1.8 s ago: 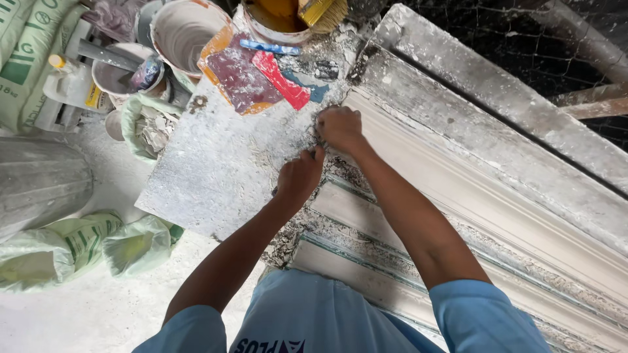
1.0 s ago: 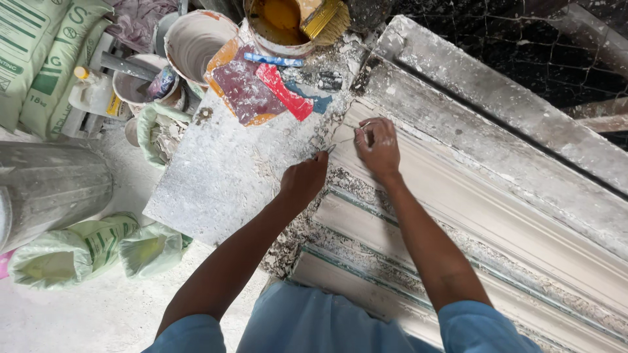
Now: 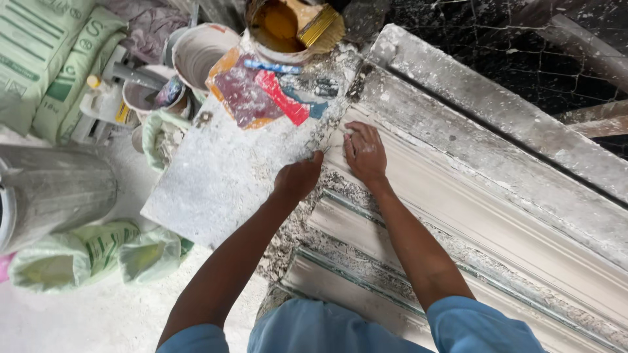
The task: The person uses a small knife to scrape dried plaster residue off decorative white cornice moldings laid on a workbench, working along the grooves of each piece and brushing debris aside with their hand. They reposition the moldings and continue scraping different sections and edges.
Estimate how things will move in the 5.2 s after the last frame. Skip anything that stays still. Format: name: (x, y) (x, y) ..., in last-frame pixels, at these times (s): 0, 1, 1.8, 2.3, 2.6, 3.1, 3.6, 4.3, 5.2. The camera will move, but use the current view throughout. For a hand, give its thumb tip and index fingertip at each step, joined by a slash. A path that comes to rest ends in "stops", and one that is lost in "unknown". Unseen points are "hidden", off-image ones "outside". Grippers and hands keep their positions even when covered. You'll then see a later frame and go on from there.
small knife with purple handle: hidden (294, 182) (298, 174) (301, 169) (301, 166) (301, 160) (304, 153) (297, 163) (303, 153)
left hand: (314, 168)/(315, 160) (285, 198)/(285, 187) (289, 171)/(295, 161) (291, 183)/(292, 177) (297, 159)/(298, 155) (289, 173)/(292, 165) (293, 166)/(295, 158) (285, 172)/(287, 164) (292, 166)/(294, 160)
right hand: (346, 137)/(349, 137) (307, 169)/(309, 167) (326, 154)/(327, 151) (323, 148)/(323, 148) (322, 143)/(324, 141) (320, 145)/(321, 143) (319, 142)/(320, 140) (304, 154)/(307, 153) (311, 151)/(312, 149)

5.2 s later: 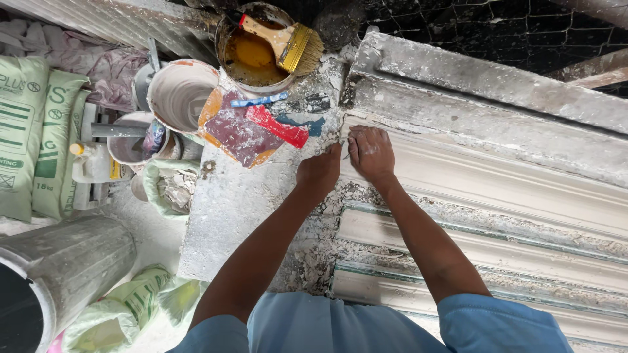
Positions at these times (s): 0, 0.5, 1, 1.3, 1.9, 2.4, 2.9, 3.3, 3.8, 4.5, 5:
small knife with purple handle: (339, 143) (331, 152) (335, 150) (342, 141) (349, 143) (305, 148) (251, 214) (245, 222) (243, 221) (234, 236) (370, 256)
red-handled scraper: (282, 127) (282, 127) (282, 127) (282, 127) (282, 127) (282, 127) (282, 127) (269, 121) (273, 120) (259, 143) (259, 143)
left hand: (331, 162)/(330, 154) (330, 157)/(324, 148) (332, 166)/(328, 148) (335, 159)/(335, 142) (357, 127)/(352, 128) (309, 157)/(303, 144) (256, 222)/(246, 213) (249, 230)/(244, 226) (247, 228)/(236, 221) (244, 244)/(231, 235) (374, 262)/(378, 255)
right hand: (351, 139)/(352, 137) (349, 138)/(356, 137) (353, 143)/(357, 143) (364, 141)/(367, 146) (363, 142)/(366, 138) (359, 138)/(363, 134) (284, 136)/(288, 113) (280, 139)/(281, 116) (274, 138)/(276, 115) (273, 171)/(271, 164) (388, 269)/(379, 244)

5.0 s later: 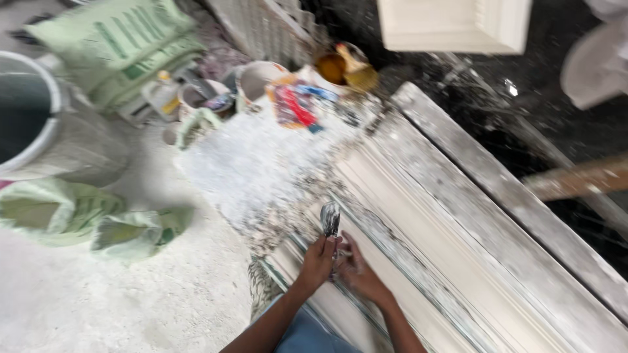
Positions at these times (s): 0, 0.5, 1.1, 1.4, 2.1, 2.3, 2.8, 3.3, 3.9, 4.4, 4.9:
small knife with purple handle: (331, 233) (392, 194) (371, 146) (408, 180) (402, 166) (367, 147) (381, 160) (395, 179) (401, 185) (384, 169) (399, 183)
left hand: (332, 238)/(339, 241) (372, 195)/(372, 175) (351, 151)/(354, 144) (395, 175)/(396, 168) (384, 168)/(383, 163) (354, 139)/(360, 132) (369, 167)/(374, 158) (384, 165)/(390, 168) (394, 178)/(396, 176) (372, 156)/(388, 165) (388, 169)/(397, 175)
right hand: (340, 263)/(345, 235) (393, 206)/(396, 192) (374, 154)/(373, 142) (415, 190)/(412, 177) (404, 174)/(401, 158) (370, 152)/(370, 145) (402, 238)/(419, 226) (460, 309)/(476, 308) (457, 316)/(473, 313) (453, 314)/(469, 311) (450, 312)/(467, 309)

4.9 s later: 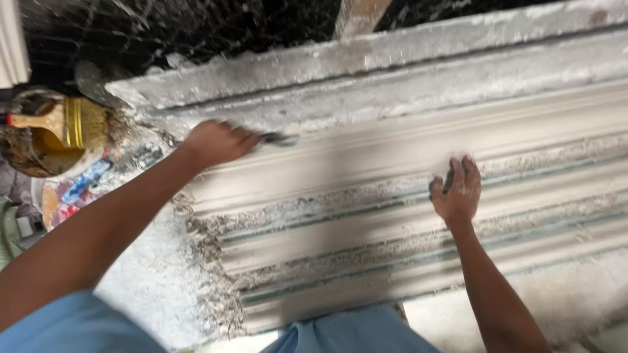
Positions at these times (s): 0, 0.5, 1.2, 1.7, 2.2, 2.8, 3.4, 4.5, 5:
small knife with purple handle: (265, 138) (323, 130) (331, 133) (376, 129) (438, 125) (545, 98) (572, 99) outside outside
left hand: (236, 142)/(252, 134) (299, 130)/(300, 127) (314, 132)/(318, 124) (364, 130)/(360, 125) (432, 127)/(440, 120) (530, 100)/(528, 94) (561, 91)/(563, 89) outside outside
right hand: (441, 181)/(453, 161) (437, 180)/(451, 160) (427, 181)/(441, 164) (426, 182)/(441, 166) (517, 173)/(530, 157) (592, 151)/(608, 133) (579, 155)/(590, 140) outside outside

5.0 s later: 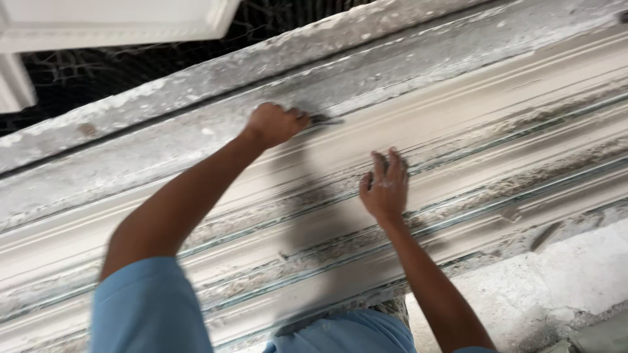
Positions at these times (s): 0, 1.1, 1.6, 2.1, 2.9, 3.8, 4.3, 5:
small knife with purple handle: (313, 120) (414, 75) (454, 68) (486, 59) (545, 66) (533, 71) (513, 60) (545, 50)
left hand: (291, 125)/(305, 114) (394, 79)/(407, 69) (430, 75)/(441, 60) (467, 63)/(475, 54) (530, 77)/(533, 62) (527, 86)/(522, 74) (492, 65)/(508, 53) (522, 53)/(535, 46)
right hand: (370, 174)/(376, 152) (565, 105)/(570, 86) (561, 109)/(566, 89) (560, 108)/(566, 89) (566, 109)/(570, 91) outside outside outside

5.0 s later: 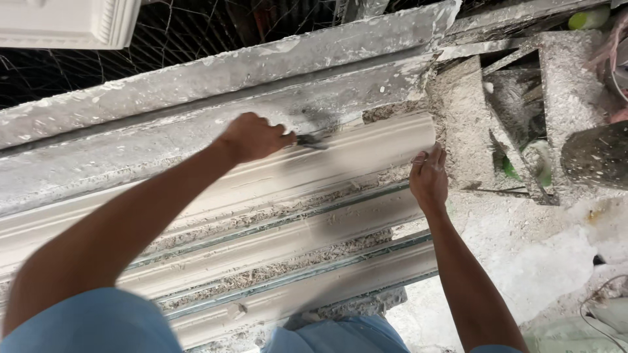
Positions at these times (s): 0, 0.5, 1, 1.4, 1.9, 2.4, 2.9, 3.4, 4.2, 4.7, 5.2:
small knife with purple handle: (298, 140) (333, 129) (389, 114) (362, 174) (278, 298) (315, 311) (421, 295) (469, 247) (433, 188) (454, 188) (430, 174)
small plaster offcut: (309, 320) (309, 320) (309, 320) (309, 320) (309, 320) (370, 303) hidden hidden hidden hidden hidden
left hand: (269, 144)/(290, 134) (321, 132)/(326, 126) (371, 118)/(365, 117) (355, 188)/(352, 173) (279, 317)/(276, 298) (315, 333)/(312, 310) (419, 317)/(416, 297) (405, 232)/(399, 220) (355, 145)/(344, 124) stops
right hand: (422, 153)/(440, 144) (420, 155)/(437, 146) (417, 154)/(435, 144) (420, 156)/(437, 142) (321, 312)/(324, 304) (377, 331)/(369, 314) (439, 270)/(433, 260) (478, 264)/(469, 245) (445, 199)/(439, 192) (454, 196)/(448, 185) (445, 185)/(441, 173)

